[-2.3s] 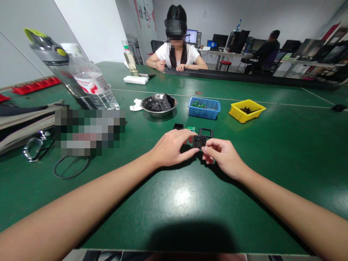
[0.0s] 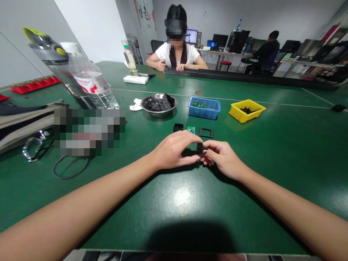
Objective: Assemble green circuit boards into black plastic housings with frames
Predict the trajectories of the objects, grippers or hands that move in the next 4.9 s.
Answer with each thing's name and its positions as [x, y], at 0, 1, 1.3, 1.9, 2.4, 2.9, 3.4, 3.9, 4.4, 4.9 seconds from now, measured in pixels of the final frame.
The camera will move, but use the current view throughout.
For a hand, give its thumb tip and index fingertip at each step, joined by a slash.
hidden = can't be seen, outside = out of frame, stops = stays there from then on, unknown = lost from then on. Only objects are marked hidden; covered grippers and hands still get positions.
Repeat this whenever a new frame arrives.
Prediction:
black plastic cover plate: [200, 149] [197, 143] [199, 142] stops
left hand: [201, 156]/[202, 145] [198, 150]/[199, 138] [199, 149]/[198, 137] [198, 147]/[196, 135] [198, 148]/[197, 135] [197, 147]/[197, 135] [196, 148]/[197, 136] [198, 151]/[199, 139] [198, 150]/[198, 138] [197, 149]/[197, 137]
right hand: [198, 150]/[199, 154] [200, 149]/[201, 153] [202, 146]/[203, 152] [203, 148]/[204, 136] [202, 151]/[202, 136] [203, 150]/[203, 136] [202, 150]/[203, 136] [201, 154]/[200, 140] [201, 153]/[201, 139] [201, 152]/[202, 138]

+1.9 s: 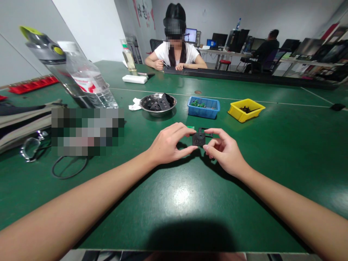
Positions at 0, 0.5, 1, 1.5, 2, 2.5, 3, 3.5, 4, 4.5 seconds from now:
left hand: [197, 147]/[195, 135] [197, 147]/[196, 135] [196, 147]/[196, 134] [195, 147]/[196, 135] [198, 151]/[198, 139] [197, 149]/[197, 138] [196, 149]/[197, 136] [196, 147]/[196, 147] stops
right hand: [202, 147]/[203, 135] [202, 150]/[202, 136] [202, 150]/[202, 135] [202, 150]/[202, 135] [200, 154]/[199, 139] stops

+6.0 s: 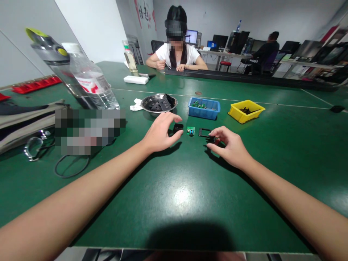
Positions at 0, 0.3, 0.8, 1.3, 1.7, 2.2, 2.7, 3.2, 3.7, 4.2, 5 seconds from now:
black plastic cover plate: [211, 139] [222, 132] [218, 133] [219, 132] stops
black plastic housing: [178, 128] [178, 129] [178, 129] [178, 128] [182, 132] [191, 141] stops
green circuit board: [191, 131] [191, 131] [191, 131] [191, 131] [191, 131] [197, 134] [203, 137] [205, 138] [205, 139] [205, 137] [209, 141]
left hand: [182, 131]/[181, 123] [179, 134]/[177, 125] [179, 134]/[177, 127] [180, 135]/[182, 125] [179, 135]/[187, 129] [189, 145]/[197, 137] [188, 144]/[195, 132] [187, 143]/[192, 135] [188, 143]/[191, 135] stops
right hand: [208, 146]/[211, 139] [218, 134]/[224, 131] [219, 133]/[221, 136] [209, 144]/[204, 144] [213, 139]/[209, 142] [206, 147]/[198, 139] [209, 141]/[203, 140] [210, 142]/[205, 140] [208, 145]/[208, 143] [208, 143]/[207, 139] [211, 145]/[212, 142]

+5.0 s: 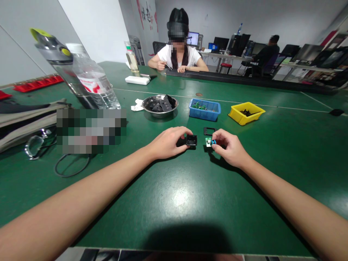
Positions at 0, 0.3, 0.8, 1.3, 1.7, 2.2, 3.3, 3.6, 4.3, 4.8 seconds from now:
green circuit board: [210, 142] [211, 143] [208, 140] [208, 140] [207, 140] [207, 140] [206, 139] [200, 144] [201, 145] [198, 148]
left hand: [189, 146]/[192, 138] [189, 146]/[192, 138] [188, 145]/[191, 138] [188, 144]/[191, 137] [188, 144]/[191, 137] [188, 144]/[191, 136] [190, 143]/[192, 128] [200, 151]/[200, 142] [200, 152]/[200, 142] [203, 156]/[201, 146]
right hand: [212, 146]/[213, 144] [213, 147]/[214, 144] [209, 144]/[208, 140] [210, 142]/[206, 139] [210, 142]/[205, 139] [210, 142]/[206, 139] [209, 142]/[206, 138] [205, 147]/[201, 144] [206, 147]/[203, 145] [201, 150]/[202, 149]

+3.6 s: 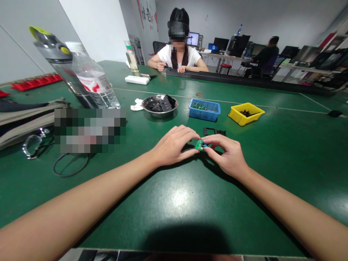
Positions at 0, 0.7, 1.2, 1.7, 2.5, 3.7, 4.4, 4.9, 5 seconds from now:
right hand: [205, 148]/[201, 145] [206, 147]/[203, 145] [201, 151]/[202, 149] [203, 146]/[205, 150] [201, 151]/[203, 139] stops

